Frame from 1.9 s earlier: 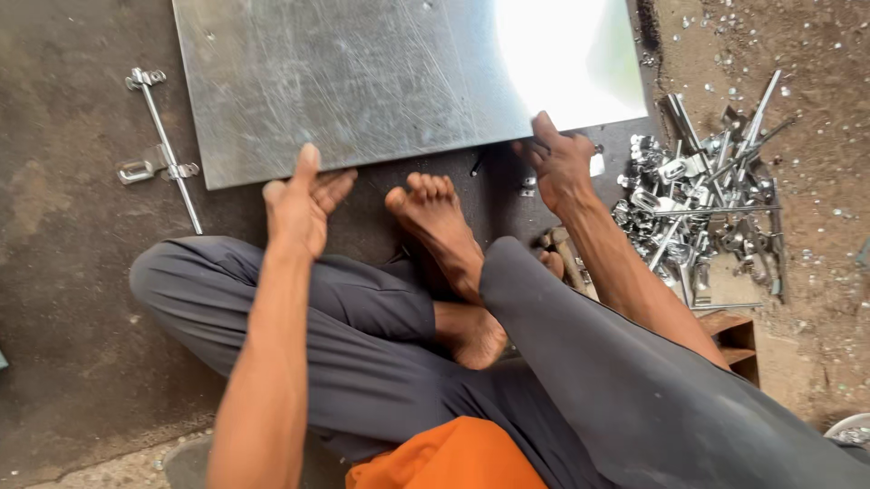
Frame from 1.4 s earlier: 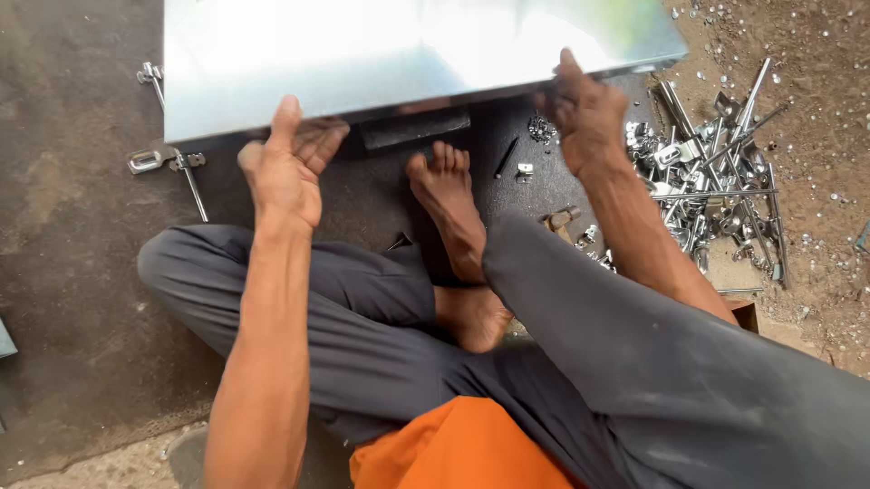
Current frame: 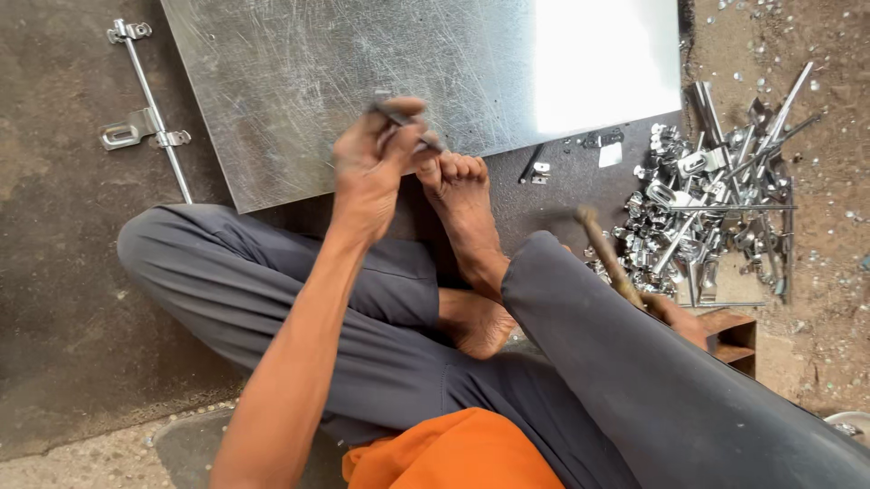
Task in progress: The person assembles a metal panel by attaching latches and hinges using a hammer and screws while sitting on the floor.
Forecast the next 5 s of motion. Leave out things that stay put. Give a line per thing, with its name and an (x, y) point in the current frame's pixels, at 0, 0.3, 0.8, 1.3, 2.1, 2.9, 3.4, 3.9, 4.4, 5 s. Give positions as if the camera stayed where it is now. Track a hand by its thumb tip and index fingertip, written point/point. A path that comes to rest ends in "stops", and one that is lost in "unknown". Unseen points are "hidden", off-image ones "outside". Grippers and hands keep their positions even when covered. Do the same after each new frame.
galvanized metal panel: (428, 75) (428, 75) (428, 75) (428, 75) (428, 75) (428, 75) (428, 75) (428, 75) (428, 75) (419, 55)
wooden-handled hammer: (614, 269) (562, 197) (534, 169) (560, 169) (553, 173) (567, 125) (601, 149) (656, 157) (641, 88) (694, 55)
flat-headed steel punch: (405, 122) (437, 115) (439, 123) (428, 101) (463, 124) (475, 101) (484, 86) (499, 91) (430, 47) (171, 145)
left hand: (404, 127)/(405, 104) (438, 121)/(431, 87) (436, 126)/(445, 105) (440, 108)/(438, 94) (471, 125)/(471, 108) (499, 87)/(493, 76) (488, 78)/(492, 66) (500, 102)/(500, 91) (442, 54)/(443, 47) (175, 138)/(179, 137)
right hand: (442, 176)/(422, 158) (593, 254)/(587, 224) (583, 225)/(573, 216) (592, 230)/(590, 232) (602, 232)/(596, 234) (616, 193)/(608, 202) (626, 210)/(624, 218) (662, 203)/(666, 252) (635, 157)/(621, 175) (643, 139)/(679, 133)

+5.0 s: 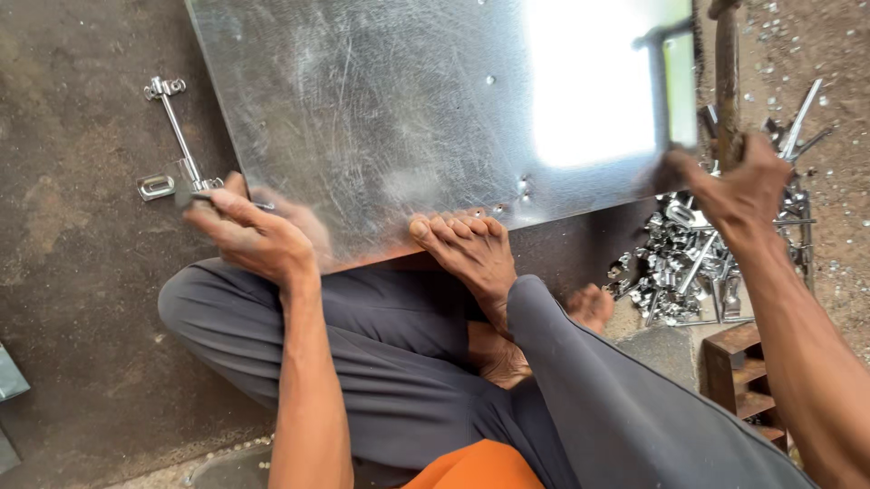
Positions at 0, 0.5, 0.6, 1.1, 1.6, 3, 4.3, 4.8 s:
galvanized metal panel: (449, 102) (457, 95) (457, 95) (457, 95) (457, 95) (457, 95) outside outside
wooden-handled hammer: (727, 82) (543, 142) (547, 139) (744, 103) (581, 128) (609, 271) (580, 299) (580, 299)
flat-headed steel punch: (211, 198) (427, 42) (445, 37) (464, 71) (441, 58) (422, 294) (395, 300) (395, 300)
left hand: (215, 193)/(217, 188) (438, 51)/(440, 36) (452, 52)/(451, 38) (470, 87)/(473, 68) (464, 64)/(467, 58) (431, 303)/(416, 278) (273, 126)/(319, 130) (193, 203)/(94, 190)
right hand: (672, 163)/(710, 156) (566, 207)/(572, 180) (568, 208)/(573, 178) (653, 213)/(655, 192) (596, 213)/(594, 196) (634, 295)/(657, 269) (462, 137)/(467, 95) (603, 160)/(606, 142)

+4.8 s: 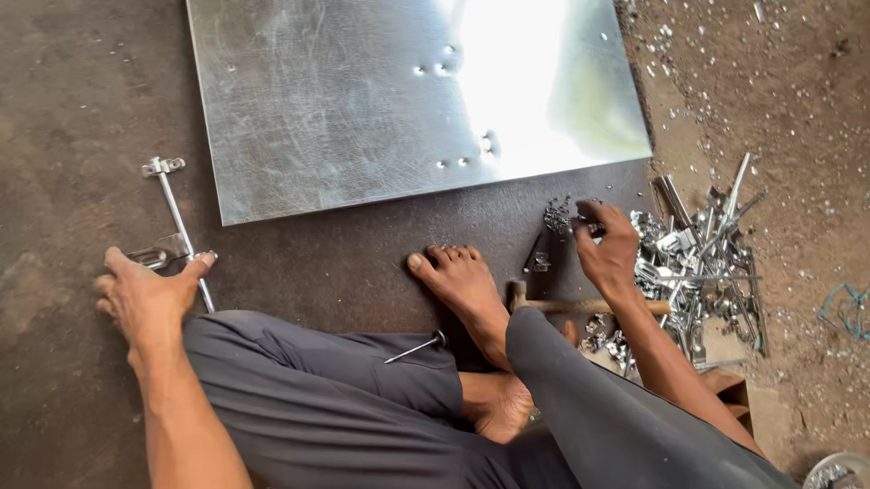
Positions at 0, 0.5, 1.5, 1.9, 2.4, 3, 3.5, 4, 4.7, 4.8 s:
sliding latch bolt with hasp: (183, 236) (221, 209) (198, 203) (203, 205) (241, 206) (223, 227) (231, 237) (228, 241) (222, 233) (225, 231)
small steel saddle bracket: (163, 166) (218, 140) (200, 141) (194, 137) (196, 166) (77, 151) stops
small steel saddle bracket: (218, 247) (227, 235) hidden hidden (285, 219) (275, 235) (296, 242) (292, 245) (292, 236) (292, 232)
left hand: (208, 261)/(113, 248) (214, 251)/(178, 227) (184, 253)/(187, 239) (189, 255)/(174, 234) (243, 239)/(249, 236) (232, 265)/(228, 240) (266, 269)/(270, 245) (264, 269)/(273, 239) (258, 252)/(248, 223) (262, 245)/(251, 225)
right hand: (577, 218)/(578, 204) (549, 205)/(553, 193) (483, 233)/(474, 225) (471, 232)/(468, 219) (273, 267)/(263, 274) (300, 283)/(290, 285) (311, 274)/(316, 272) (310, 278)/(303, 273) (302, 279)/(272, 278) (295, 284)/(277, 282)

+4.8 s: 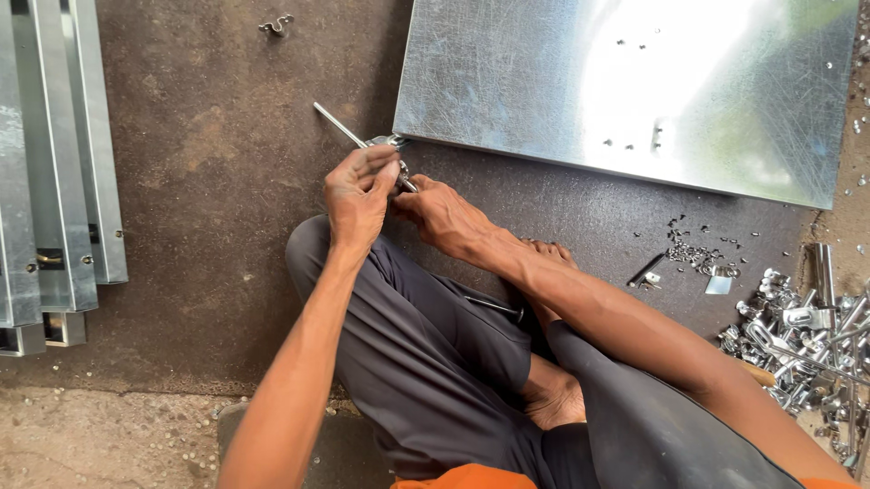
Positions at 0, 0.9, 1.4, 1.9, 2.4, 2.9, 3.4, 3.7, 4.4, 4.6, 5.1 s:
sliding latch bolt with hasp: (363, 145) (389, 118) stops
small steel saddle bracket: (402, 173) (488, 211) (579, 201) (594, 210) (587, 225) (593, 232) (595, 240) (597, 243) (602, 245) (603, 245) (616, 150)
left hand: (397, 169)/(394, 147) (485, 219)/(496, 213) (579, 220)/(581, 207) (592, 232)/(596, 216) (596, 245)/(594, 230) (587, 249)/(585, 237) (587, 253)/(590, 242) (585, 255)/(588, 244) (589, 256)/(595, 245) (592, 257)/(595, 244) (614, 135)/(611, 131)
right hand: (410, 216)/(395, 208) (551, 211)/(551, 207) (594, 232)/(600, 221) (603, 233)/(607, 224) (597, 246)/(597, 240) (614, 240)/(624, 219) (613, 245)/(625, 214) (616, 243)/(637, 212) (611, 249)/(649, 201) (611, 248)/(645, 199) (632, 152)/(631, 147)

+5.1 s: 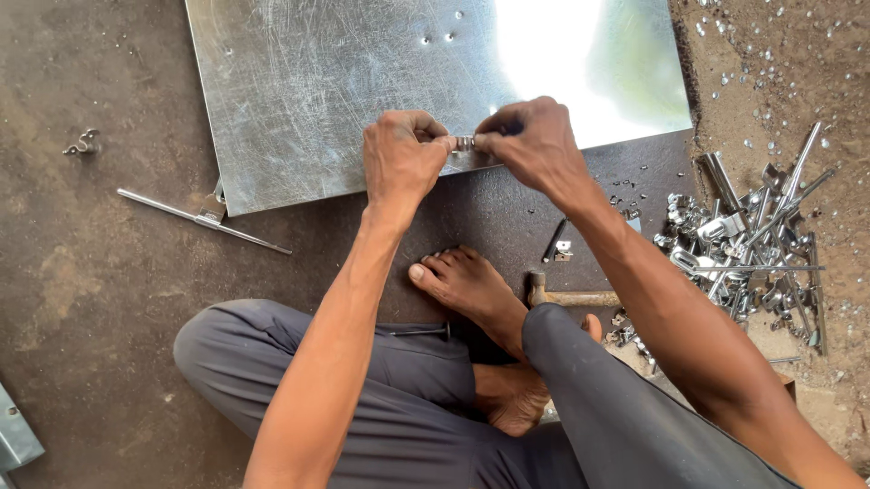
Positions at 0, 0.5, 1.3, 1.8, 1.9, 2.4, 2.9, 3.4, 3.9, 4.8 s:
galvanized metal panel: (438, 79) (438, 79) outside (428, 52) (428, 57) (423, 13) outside (381, 46) (379, 65) (398, 81)
wooden-handled hammer: (587, 297) (587, 297) (587, 297) (587, 297) (587, 297) (587, 297) (587, 297) (587, 297) (587, 297) (522, 228)
small steel saddle bracket: (464, 143) (461, 132) outside hidden hidden hidden hidden hidden hidden hidden
dark iron anvil block: hidden hidden (347, 156) hidden hidden hidden (469, 143) hidden hidden hidden
left hand: (451, 131)/(447, 128) (453, 126)/(445, 134) (499, 178)/(540, 166) (380, 193)/(387, 186) (467, 181)/(463, 166) (446, 120)/(453, 122) (407, 86)/(406, 97) (433, 195)/(432, 187) (436, 194)/(411, 167) (439, 192)/(408, 160)
right hand: (481, 137)/(481, 130) (478, 140)/(465, 98) outside (548, 164)/(520, 166) (555, 171)/(515, 172) (469, 184)/(486, 134) (442, 149)/(481, 97) (529, 180)/(542, 181) (590, 275)/(598, 241) (556, 260)/(553, 258)

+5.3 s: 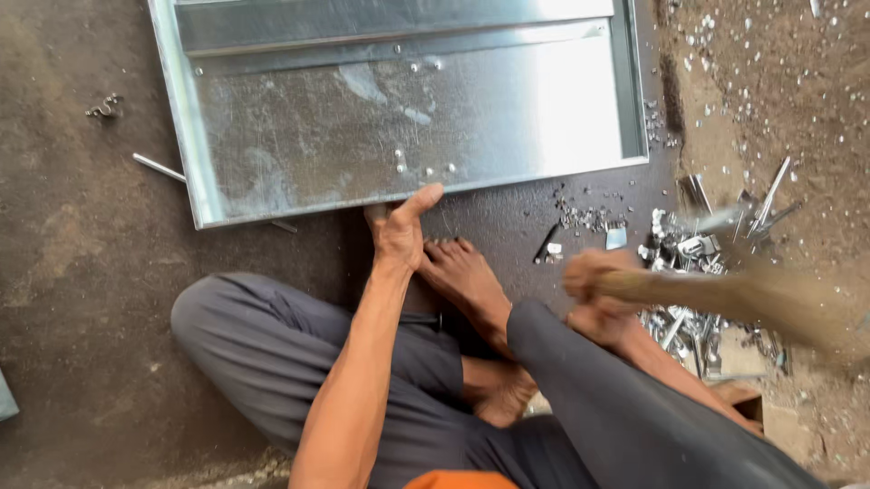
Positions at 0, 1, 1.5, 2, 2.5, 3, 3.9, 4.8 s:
galvanized metal panel: (401, 87) (430, 59) (440, 81) (445, 90) (443, 64) (441, 80) stops
wooden-handled hammer: (707, 296) (576, 81) (535, 187) (733, 305) (547, 231) (564, 282) stops
small steel latch catch: (553, 251) (553, 251) (553, 251) (553, 251) (553, 251) (553, 251) (525, 220) (524, 224)
left hand: (436, 192)/(407, 163) (462, 174)/(449, 170) (445, 178)/(419, 151) (446, 185)/(414, 154) (446, 176)/(403, 146) (558, 226)/(557, 212) (526, 230)/(519, 218) (515, 230)/(518, 225)
right hand: (430, 269)/(420, 251) (553, 162)/(569, 155) (554, 248)/(551, 249) (431, 281)/(418, 267) (557, 283)/(558, 279) (592, 263)/(597, 240) (563, 207)/(565, 199) (555, 221)/(548, 226)

